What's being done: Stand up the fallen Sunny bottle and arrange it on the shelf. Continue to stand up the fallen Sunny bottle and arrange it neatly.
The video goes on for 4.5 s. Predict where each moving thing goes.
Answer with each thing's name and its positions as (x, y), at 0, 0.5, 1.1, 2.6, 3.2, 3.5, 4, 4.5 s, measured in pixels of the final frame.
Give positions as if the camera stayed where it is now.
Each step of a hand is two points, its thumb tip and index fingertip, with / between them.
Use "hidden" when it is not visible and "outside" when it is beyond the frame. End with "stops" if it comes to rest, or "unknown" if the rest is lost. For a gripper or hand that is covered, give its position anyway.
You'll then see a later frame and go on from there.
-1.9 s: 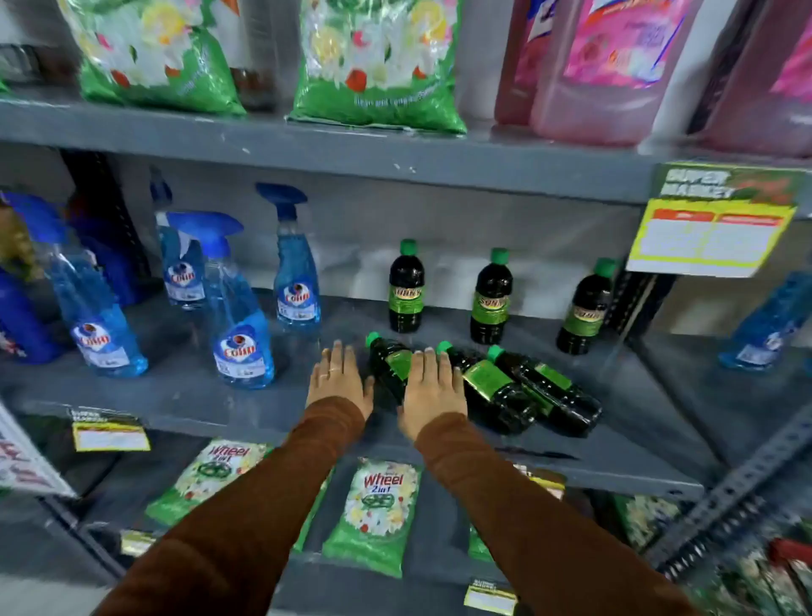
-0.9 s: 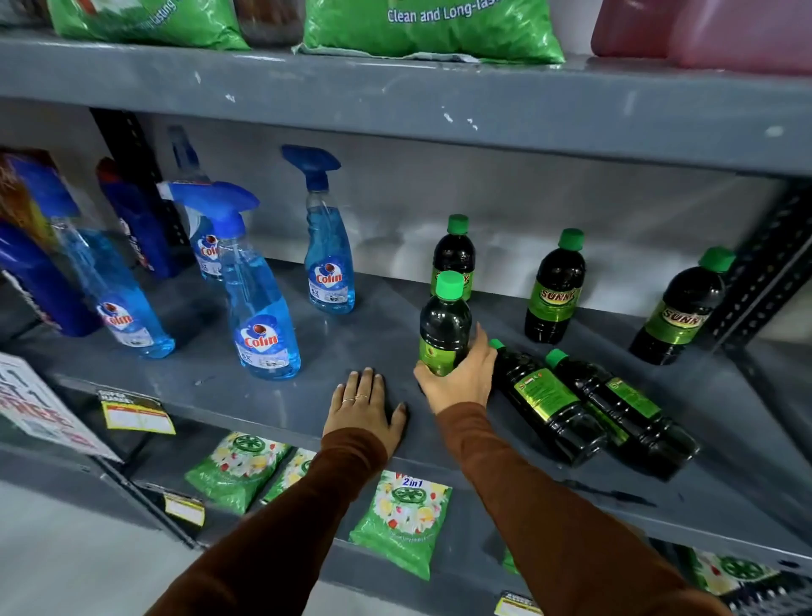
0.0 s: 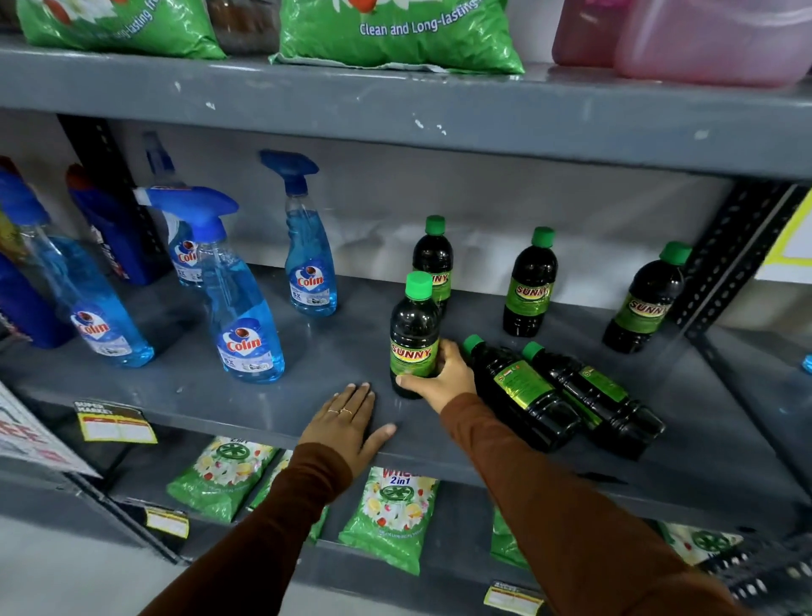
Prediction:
dark Sunny bottle with green cap: (415, 339) (406, 378) stops
dark Sunny bottle with green cap: (523, 392) (523, 392) (512, 379) (531, 357) (542, 397) stops
dark Sunny bottle with green cap: (596, 399) (596, 399) (596, 399) (596, 399) (596, 399) (596, 399) (600, 391) (644, 380)
left hand: (393, 434)/(370, 382) (390, 466)/(369, 391) (391, 466)/(370, 390) stops
right hand: (395, 383)/(423, 353) (389, 430)/(418, 389) (505, 407)/(536, 367) (492, 392)/(545, 365) (514, 436)/(538, 398) (558, 453)/(571, 396) (585, 397)/(616, 354) (605, 396)/(701, 390)

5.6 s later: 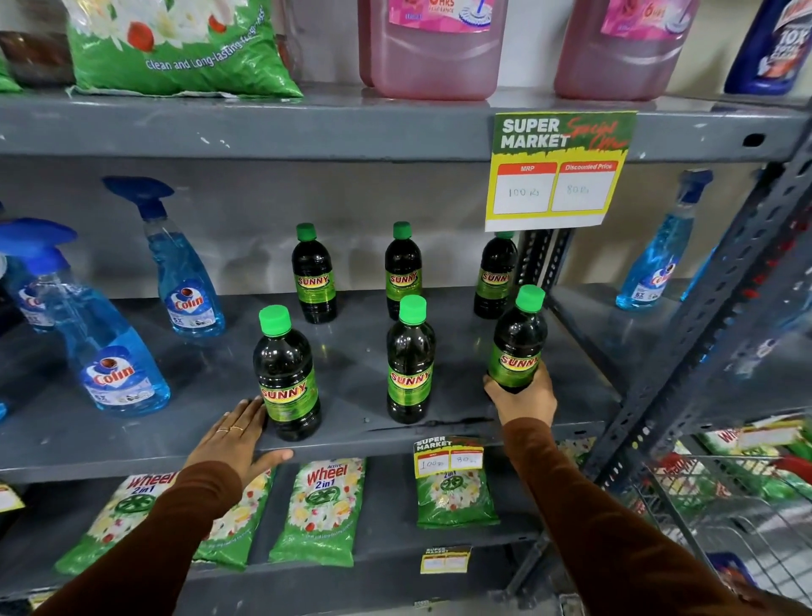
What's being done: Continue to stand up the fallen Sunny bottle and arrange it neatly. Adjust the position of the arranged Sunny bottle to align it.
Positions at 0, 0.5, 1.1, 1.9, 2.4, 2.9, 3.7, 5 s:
dark Sunny bottle with green cap: (518, 347) (526, 358) stops
left hand: (288, 449)/(263, 394) (301, 450)/(261, 399) (220, 398)/(259, 411) (262, 438)/(283, 462) (359, 393)/(380, 398) (369, 389)/(391, 400) (481, 374)/(475, 387) (482, 382)/(489, 400)
right hand: (486, 379)/(521, 360) (492, 394)/(543, 369) (290, 401)/(318, 389) (399, 406)/(385, 432) (448, 373)/(427, 377) (457, 378)/(428, 387) (557, 368)/(544, 366) (567, 380)/(552, 393)

